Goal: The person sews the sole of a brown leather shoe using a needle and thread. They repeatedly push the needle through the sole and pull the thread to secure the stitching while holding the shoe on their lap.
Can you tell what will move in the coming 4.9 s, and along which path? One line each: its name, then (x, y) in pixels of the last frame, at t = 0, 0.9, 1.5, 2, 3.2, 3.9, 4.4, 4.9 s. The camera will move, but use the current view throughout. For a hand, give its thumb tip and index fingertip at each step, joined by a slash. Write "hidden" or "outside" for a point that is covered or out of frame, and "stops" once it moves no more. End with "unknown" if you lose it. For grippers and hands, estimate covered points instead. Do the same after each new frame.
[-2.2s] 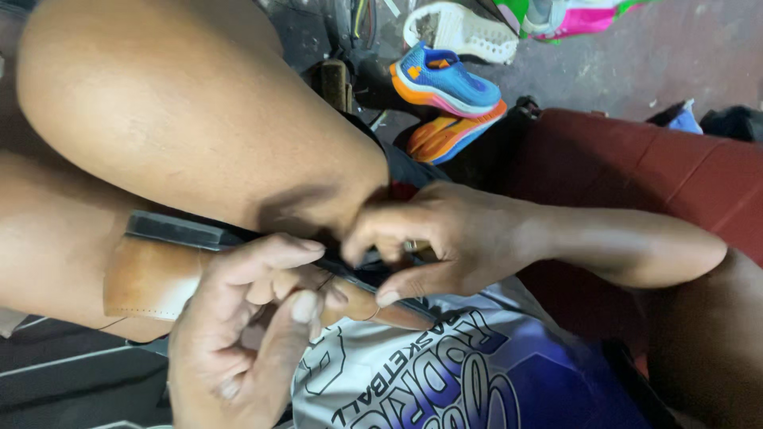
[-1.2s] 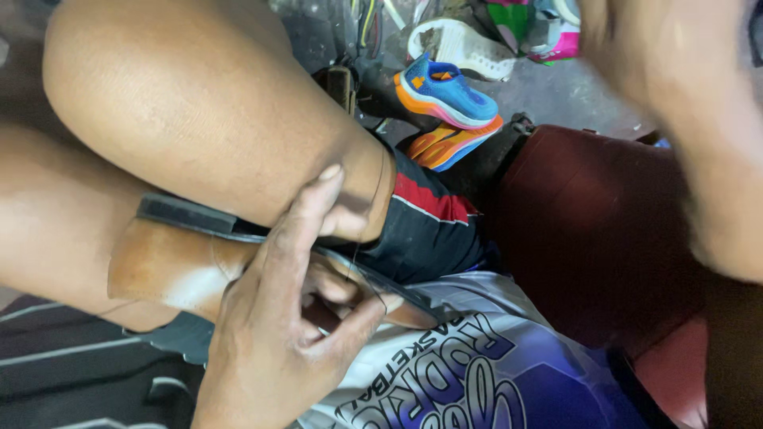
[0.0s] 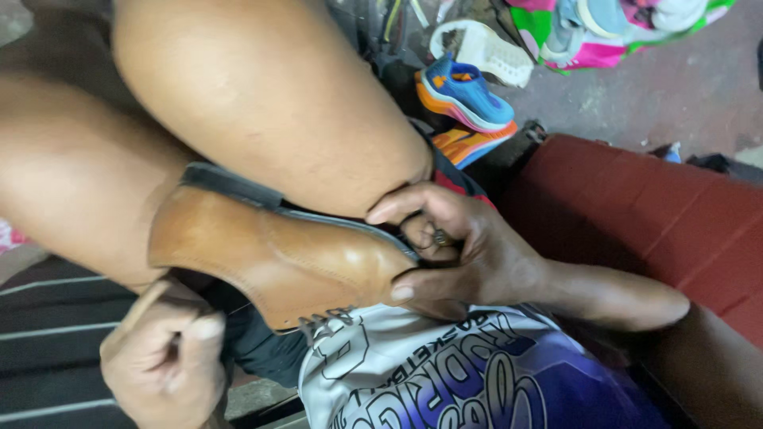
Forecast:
brown leather shoe: (292, 256) (296, 250) (285, 252) (275, 261) (284, 288) (257, 270) (228, 306) (236, 294)
wooden-handled sewing awl: (441, 238) (442, 238) (434, 234) hidden (425, 209) (456, 209) (373, 325) (357, 335)
black sewing thread: (424, 236) (422, 231) (415, 223) (143, 267) (433, 154) (426, 178) (421, 193) (421, 193)
left hand: (214, 309)/(211, 318) outside/(9, 281) (271, 280)/(266, 271) (275, 270)/(265, 279) (242, 312)/(228, 334) (272, 327)/(268, 304) (234, 371)/(208, 311) (245, 357)/(206, 286)
right hand: (398, 292)/(379, 220) (401, 289)/(383, 226) (393, 289)/(370, 221) (450, 295)/(423, 179) (396, 224)/(418, 237) (456, 221)/(432, 211) (395, 341)/(353, 340) (389, 357)/(342, 347)

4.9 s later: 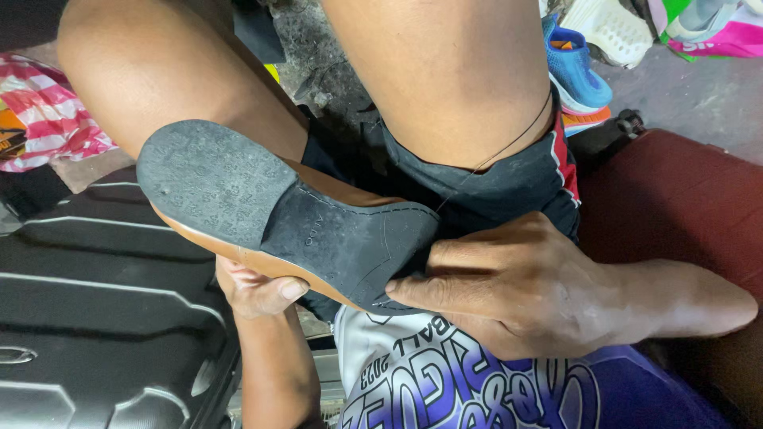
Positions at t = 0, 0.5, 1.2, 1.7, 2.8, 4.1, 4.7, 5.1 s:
brown leather shoe: (292, 229) (302, 219) (323, 199) (327, 184) (322, 182) (319, 192) (320, 193) (328, 206)
wooden-handled sewing awl: (411, 282) (401, 278) (425, 226) hidden hidden (512, 175) (524, 172) (502, 196)
black sewing thread: (495, 157) (495, 157) (495, 157) (495, 157) (495, 157) hidden (208, 202) (183, 195)
left hand: (296, 286)/(270, 212) (304, 277)/(302, 250) (387, 254)/(369, 220) (414, 242)/(391, 214) (361, 244)/(375, 227) (217, 198)/(241, 201) (322, 219)/(315, 202) (338, 235)/(332, 206)
right hand: (439, 311)/(397, 290) (450, 303)/(401, 271) (488, 243)/(431, 217) (479, 246)/(442, 210) (471, 210)/(446, 196) (477, 202)/(451, 200) (483, 200)/(456, 198) (478, 206)/(452, 200)

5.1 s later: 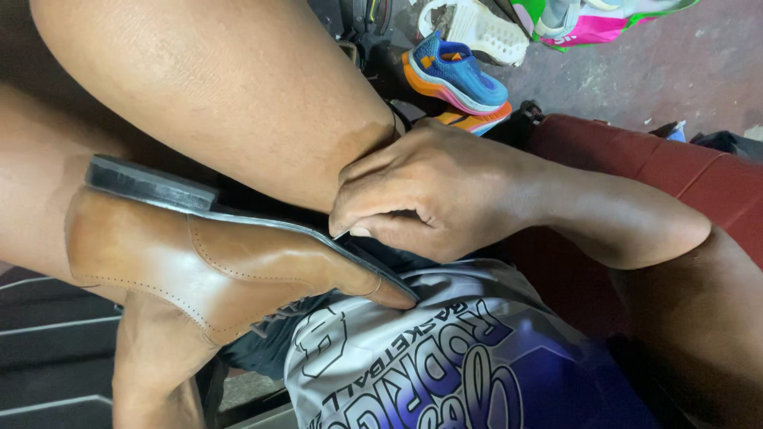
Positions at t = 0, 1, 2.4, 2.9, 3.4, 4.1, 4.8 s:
brown leather shoe: (227, 256) (238, 256) (264, 239) (262, 245) (280, 257) (202, 235) (234, 238)
wooden-handled sewing awl: (387, 216) hidden (394, 199) (404, 184) (409, 212) (412, 183) (412, 183)
black sewing thread: (48, 281) (100, 282) (17, 275) (83, 249) (121, 253) (123, 243) (115, 268)
left hand: (253, 281)/(242, 251) (267, 289)/(248, 245) outside (237, 325)/(223, 300) (222, 305)/(198, 260) (200, 289)/(199, 286) (136, 294)/(183, 278)
right hand: (367, 230)/(342, 229) (390, 245)/(353, 230) (395, 214)/(364, 205) (388, 205)/(371, 200) (378, 236)/(370, 232) (258, 362)/(218, 343) (264, 358)/(249, 354)

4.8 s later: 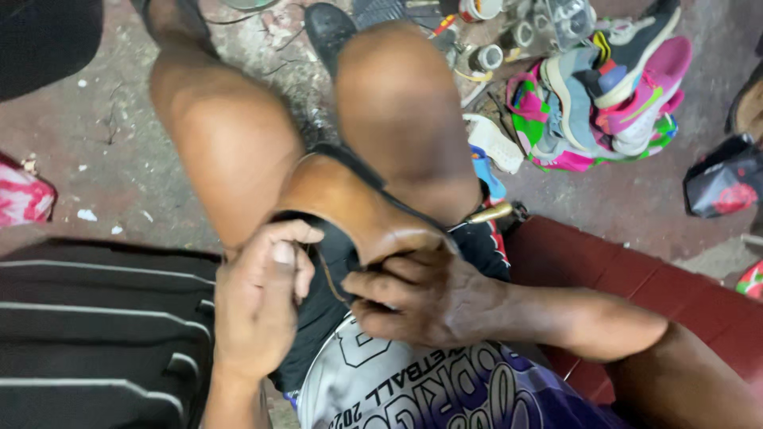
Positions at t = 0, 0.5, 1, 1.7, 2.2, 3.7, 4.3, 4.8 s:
brown leather shoe: (364, 220) (367, 221) (352, 241) (346, 245) (341, 238) (407, 188) (388, 180) (391, 192)
wooden-handled sewing awl: (486, 216) (486, 216) (450, 230) (421, 242) (425, 238) (475, 210) (452, 242) (448, 237)
black sewing thread: (252, 236) (266, 244) (260, 248) (262, 248) (264, 238) (465, 203) (456, 223) (448, 225)
left hand: (287, 248)/(311, 247) (362, 245)/(363, 236) (355, 236)/(355, 221) (355, 232)/(356, 217) (352, 226)/(353, 211) (451, 256)/(453, 215) (449, 211)/(457, 177) (478, 256)/(485, 152)
right hand: (373, 318)/(365, 312) (382, 331)/(379, 312) (483, 228)/(463, 217) (478, 242)/(443, 226) (465, 259)/(446, 218) (490, 225)/(530, 203) (472, 246)/(466, 225) (457, 239)/(458, 230)

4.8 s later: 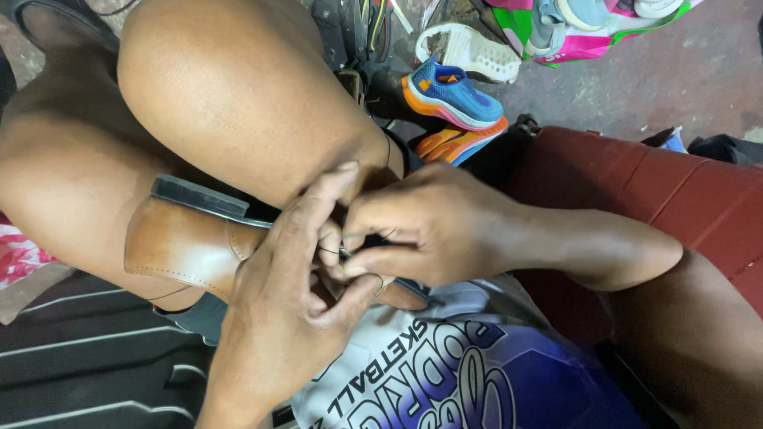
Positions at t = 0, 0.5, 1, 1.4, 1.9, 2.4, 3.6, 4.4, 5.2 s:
brown leather shoe: (221, 250) (218, 244) (272, 243) (257, 256) (264, 260) (268, 258) (460, 236) (286, 280) (280, 250)
wooden-handled sewing awl: (381, 238) (390, 240) (398, 242) (404, 243) (398, 240) (398, 240) (571, 223) (373, 210) (388, 186)
black sewing thread: (337, 251) (362, 233) (373, 214) (373, 234) (370, 232) (358, 240) (323, 223) (384, 161) (392, 149)
left hand: (381, 280)/(341, 161) (381, 272)/(314, 146) (297, 278)/(269, 215) (227, 292)/(215, 297) (3, 299)/(28, 323) (235, 286)/(231, 281) (411, 227)/(392, 236) (257, 313)/(266, 299) (288, 306)/(258, 287)
right hand: (364, 258)/(368, 243) (606, 6)/(605, 20) (404, 215)/(369, 188) (365, 294)/(343, 223) (357, 289)/(342, 233) (361, 294)/(339, 232) (555, 258)/(553, 233) (338, 225)/(370, 237) (369, 204)/(374, 223)

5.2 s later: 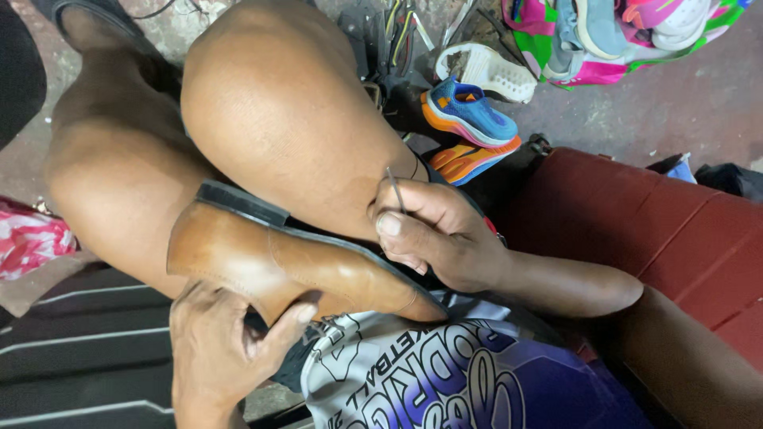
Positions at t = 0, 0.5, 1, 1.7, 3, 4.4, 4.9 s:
brown leather shoe: (292, 262) (285, 267) (286, 291) (267, 300) (244, 271) (264, 281) (264, 281)
wooden-handled sewing awl: (401, 205) (387, 211) (393, 297) (363, 324) hidden (409, 231) (415, 233)
left hand: (299, 317)/(269, 297) (321, 283)/(320, 259) (301, 341)/(301, 320) (301, 357)/(292, 332) (347, 300)/(320, 271) (152, 322)/(136, 317) (206, 332)/(204, 332)
right hand: (382, 223)/(386, 241) (386, 218)/(377, 248) (429, 288)/(393, 276) (394, 323)/(357, 317) (384, 272)/(362, 273) (383, 251)/(362, 249) (400, 255)/(376, 250)

